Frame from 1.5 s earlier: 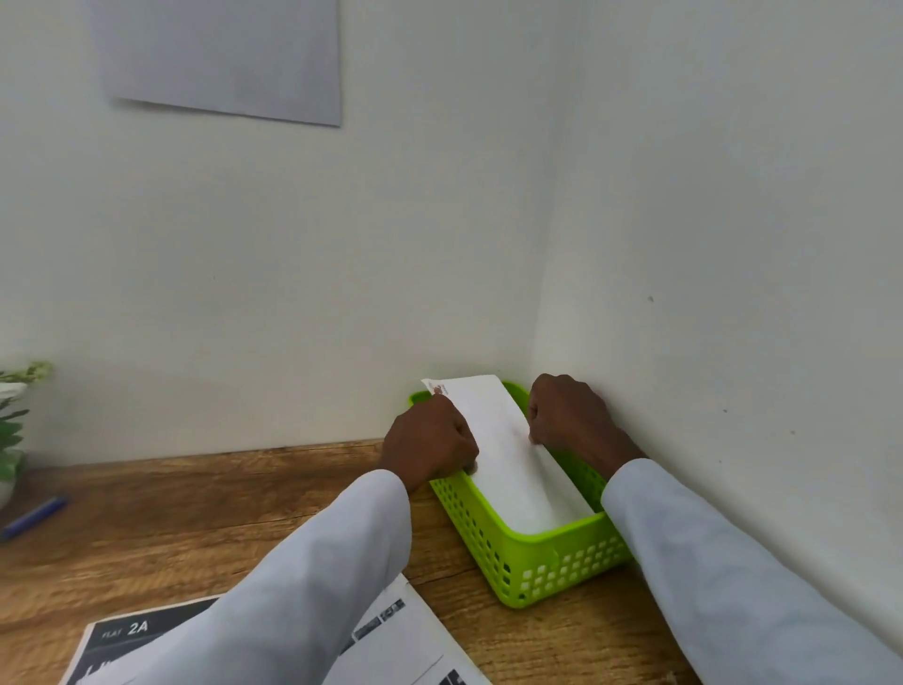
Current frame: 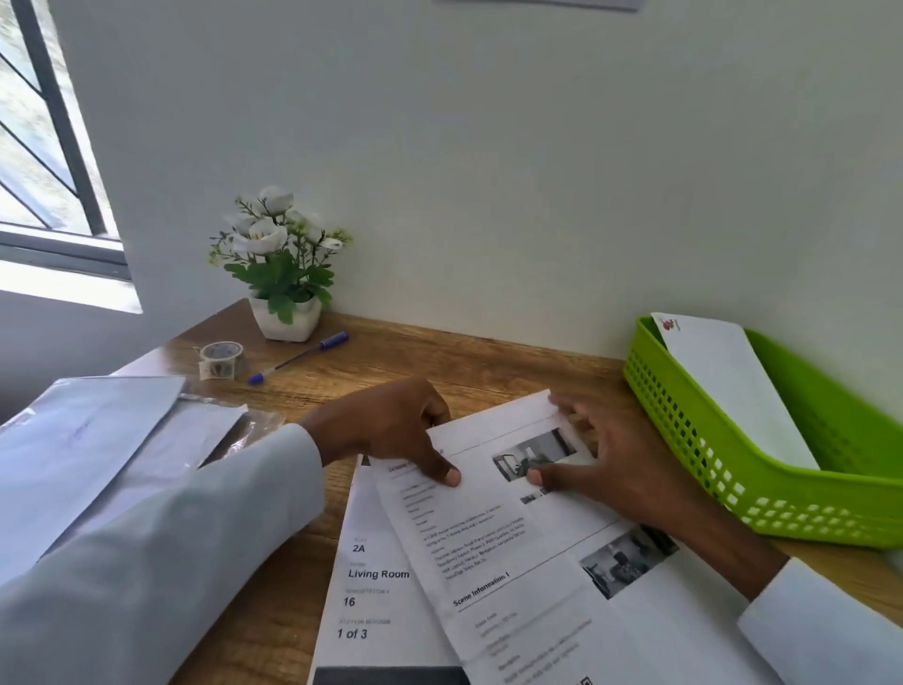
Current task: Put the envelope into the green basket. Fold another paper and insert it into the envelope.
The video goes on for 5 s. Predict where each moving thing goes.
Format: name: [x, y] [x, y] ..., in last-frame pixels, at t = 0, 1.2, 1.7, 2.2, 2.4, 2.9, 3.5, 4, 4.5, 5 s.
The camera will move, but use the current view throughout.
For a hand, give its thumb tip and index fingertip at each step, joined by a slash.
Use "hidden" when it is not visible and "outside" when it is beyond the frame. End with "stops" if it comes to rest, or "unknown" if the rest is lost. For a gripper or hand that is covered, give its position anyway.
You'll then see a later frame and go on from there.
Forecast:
printed sheet with QR code: [550, 565] [493, 428] [499, 430] [500, 448] [493, 467] [487, 438] [498, 423] [478, 427] [493, 406] [487, 459]
left hand: [459, 476]/[451, 450] [425, 398]/[428, 361] [427, 402]/[435, 378] [404, 399]/[421, 390] [395, 391]/[422, 368] [431, 422]/[444, 378] [437, 384]/[441, 380] [470, 413]/[478, 399] [425, 379]/[420, 361] [427, 434]/[429, 418]
right hand: [524, 477]/[544, 398] [553, 434]/[542, 408] [571, 401]/[553, 405] [580, 416]/[571, 403] [574, 412]/[574, 403] [607, 388]/[572, 372] [576, 408]/[577, 399] [490, 427]/[490, 427] [574, 405]/[568, 391] [546, 449]/[574, 408]

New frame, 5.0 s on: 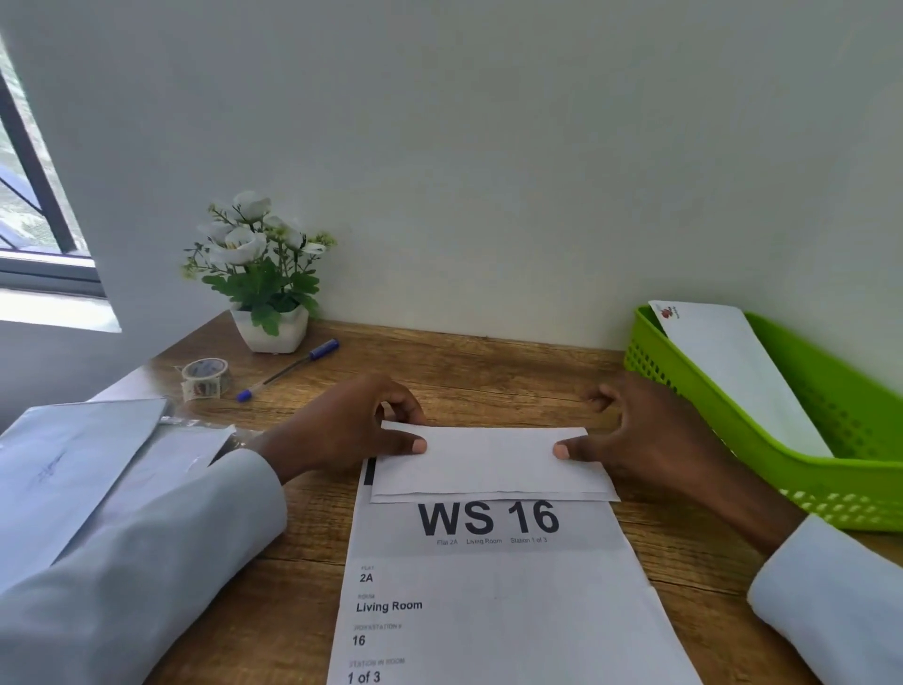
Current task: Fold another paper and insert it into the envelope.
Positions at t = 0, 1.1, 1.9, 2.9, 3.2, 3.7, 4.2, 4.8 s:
white envelope with signature: [63, 473] [4, 563] outside [426, 410] [427, 408] [479, 419] [475, 414] [476, 410]
left hand: [427, 442]/[427, 425] [84, 484]/outside outside [492, 335]/[453, 347] [503, 348]/[488, 357] [510, 491]/[496, 341] [505, 489]/[497, 335] [497, 489]/[502, 341]
right hand: [551, 450]/[577, 404] [111, 458]/[143, 448] [92, 388]/[136, 361] [549, 383]/[566, 365] [542, 401]/[562, 380] [568, 397]/[554, 374] [553, 382]/[522, 376] [558, 386]/[513, 381]

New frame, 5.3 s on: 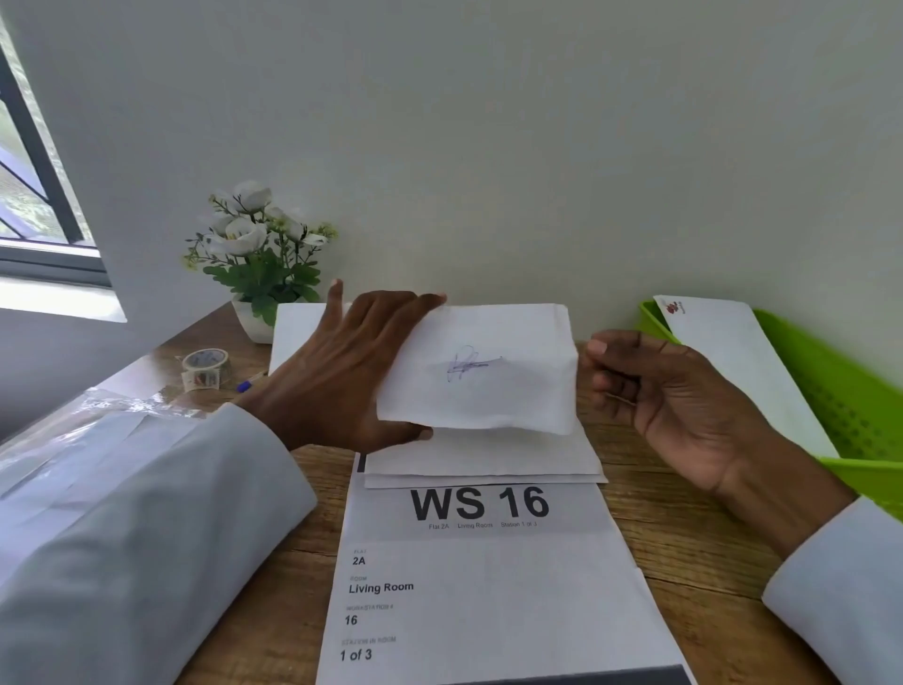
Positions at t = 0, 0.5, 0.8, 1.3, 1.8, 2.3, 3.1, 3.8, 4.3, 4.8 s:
printed sheet with QR code: [483, 458] [471, 459] [477, 460] [568, 424] [661, 328] [627, 362] [636, 368] [597, 398] hidden hidden
white envelope with signature: [437, 367] [421, 370] [417, 368] [403, 357] [383, 344] [390, 348] [422, 364] [434, 376] [427, 371] [447, 368]
left hand: [435, 431]/[434, 296] [409, 427]/[420, 302] [407, 426]/[417, 301] [393, 419]/[397, 294] [373, 415]/[373, 288] [383, 416]/[383, 289] [415, 431]/[425, 303] [431, 439]/[447, 308] [436, 437]/[447, 305] [439, 440]/[438, 299]
right hand: [600, 352]/[591, 341] [498, 480]/[499, 399] [501, 485]/[501, 397] [578, 384]/[572, 374] [717, 304]/[695, 269] [665, 339]/[643, 315] [634, 326]/[636, 315] [580, 373]/[584, 369] [563, 372]/[554, 372] [569, 374]/[558, 368]

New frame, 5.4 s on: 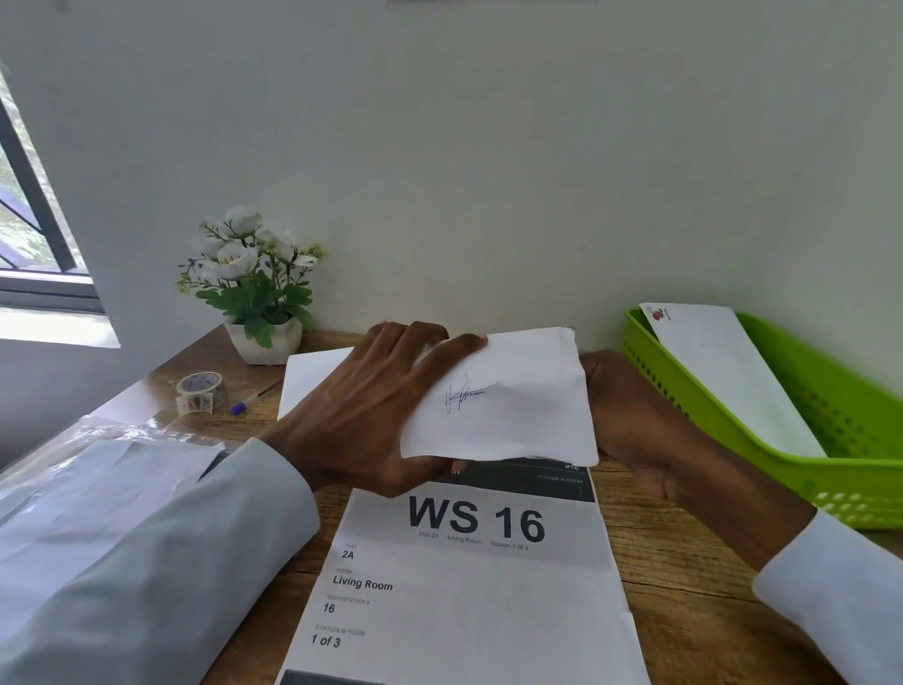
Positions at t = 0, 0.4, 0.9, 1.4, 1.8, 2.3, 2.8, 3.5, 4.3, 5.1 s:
white envelope with signature: [451, 398] [445, 325] [481, 455] [474, 483] [474, 499] [486, 500] [505, 520] [511, 517] [533, 492] [463, 417]
left hand: [466, 459]/[473, 335] [484, 391]/[436, 260] [443, 285]/[427, 248] [453, 347]/[460, 313] [469, 357]/[467, 318] [468, 352]/[458, 345] [497, 383]/[492, 372] [477, 366]/[417, 395] [438, 324]/[437, 338] [386, 333]/[401, 315]
right hand: [518, 400]/[511, 405] [610, 280]/[540, 301] [543, 313]/[515, 310] [529, 339]/[554, 276] [521, 351]/[519, 331] [529, 366]/[526, 334] [485, 383]/[487, 378] [511, 361]/[549, 389] [490, 415]/[482, 405] [420, 508]/[435, 430]

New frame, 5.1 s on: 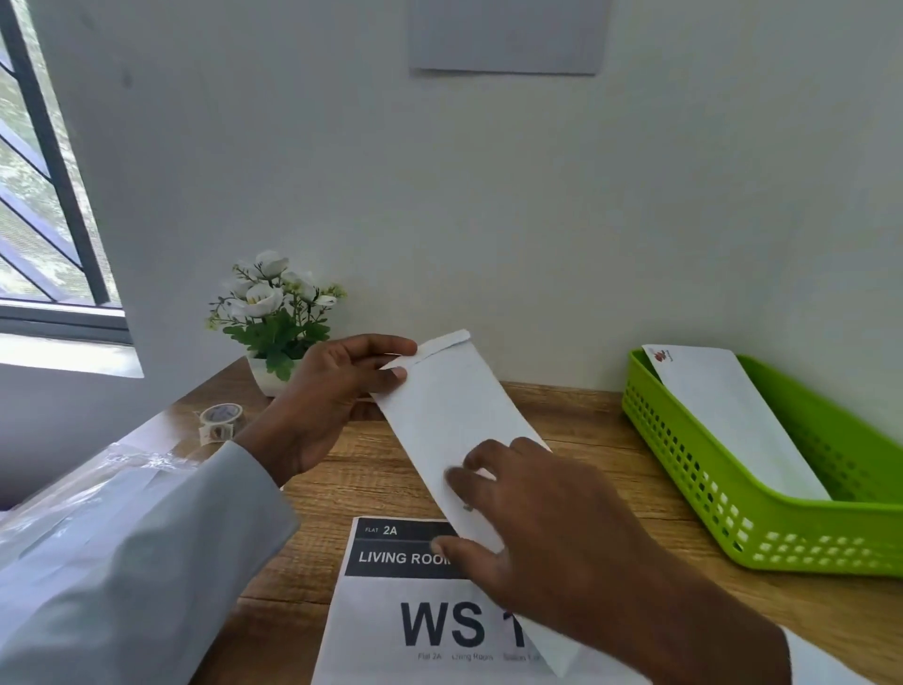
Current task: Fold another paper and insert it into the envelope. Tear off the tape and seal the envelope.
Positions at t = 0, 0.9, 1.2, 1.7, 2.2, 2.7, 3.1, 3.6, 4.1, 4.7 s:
white envelope with signature: [473, 452] [533, 586] [523, 583] [542, 582] [579, 578] [541, 481] [475, 444] [478, 444] [458, 466] [449, 512]
left hand: [401, 371]/[415, 354] [493, 447]/[490, 452] [480, 451]/[479, 455] [465, 451]/[469, 453] [454, 471]/[467, 487] [415, 411]/[430, 417] [390, 368]/[417, 397] [374, 388]/[393, 381] [351, 415]/[349, 411] [352, 451]/[347, 421]
right hand: [431, 540]/[446, 464] [491, 442]/[496, 442] [509, 447]/[513, 447] [534, 433]/[536, 434] [541, 416]/[544, 413] [535, 429]/[526, 412] [521, 507]/[485, 467] [587, 408]/[611, 382] [564, 465]/[567, 464] [553, 483]/[571, 451]

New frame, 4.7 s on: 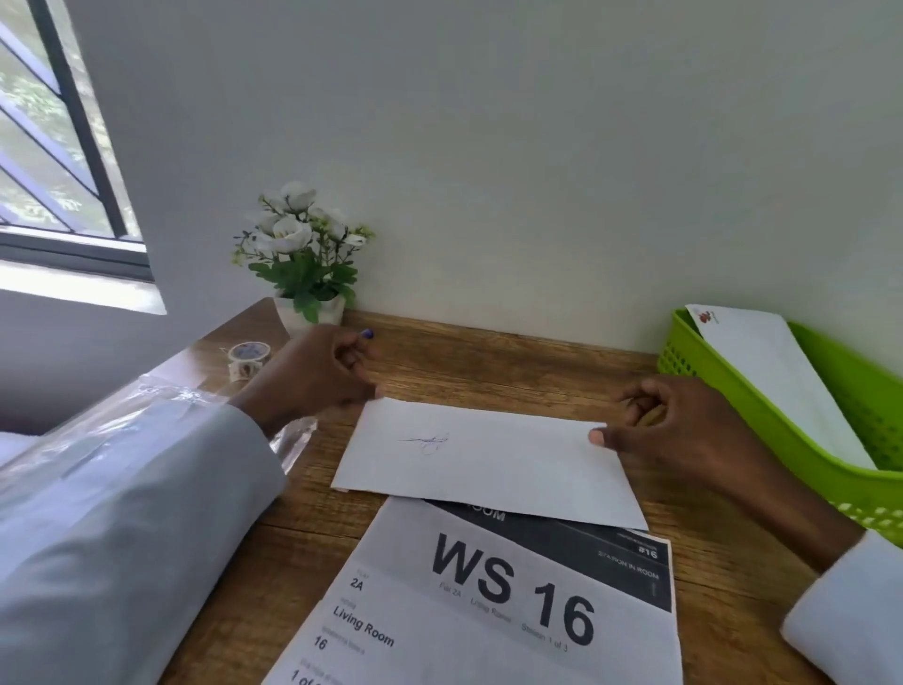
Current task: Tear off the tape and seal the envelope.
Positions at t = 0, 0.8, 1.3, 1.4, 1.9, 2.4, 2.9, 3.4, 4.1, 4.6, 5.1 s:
small piece of printed tape: hidden hidden hidden hidden hidden [272, 362] [339, 287] [490, 365] [565, 423] [562, 426] [562, 393]
left hand: [382, 396]/[377, 365] [219, 340]/[243, 332] [237, 362]/[253, 345] [240, 362]/[257, 346] [248, 359]/[268, 340] [242, 361]/[266, 340] [326, 293]/[324, 301] [478, 361]/[478, 368] [575, 403]/[558, 399] [574, 415]/[551, 409] [549, 387]/[552, 387]
right hand: [588, 438]/[609, 407] [300, 360]/[300, 350] [270, 367]/[277, 355] [267, 367]/[277, 356] [276, 365]/[283, 355] [285, 356]/[288, 345] [377, 294]/[367, 278] [555, 375]/[544, 373] [570, 430]/[590, 413] [562, 433]/[578, 416] [561, 427]/[565, 395]

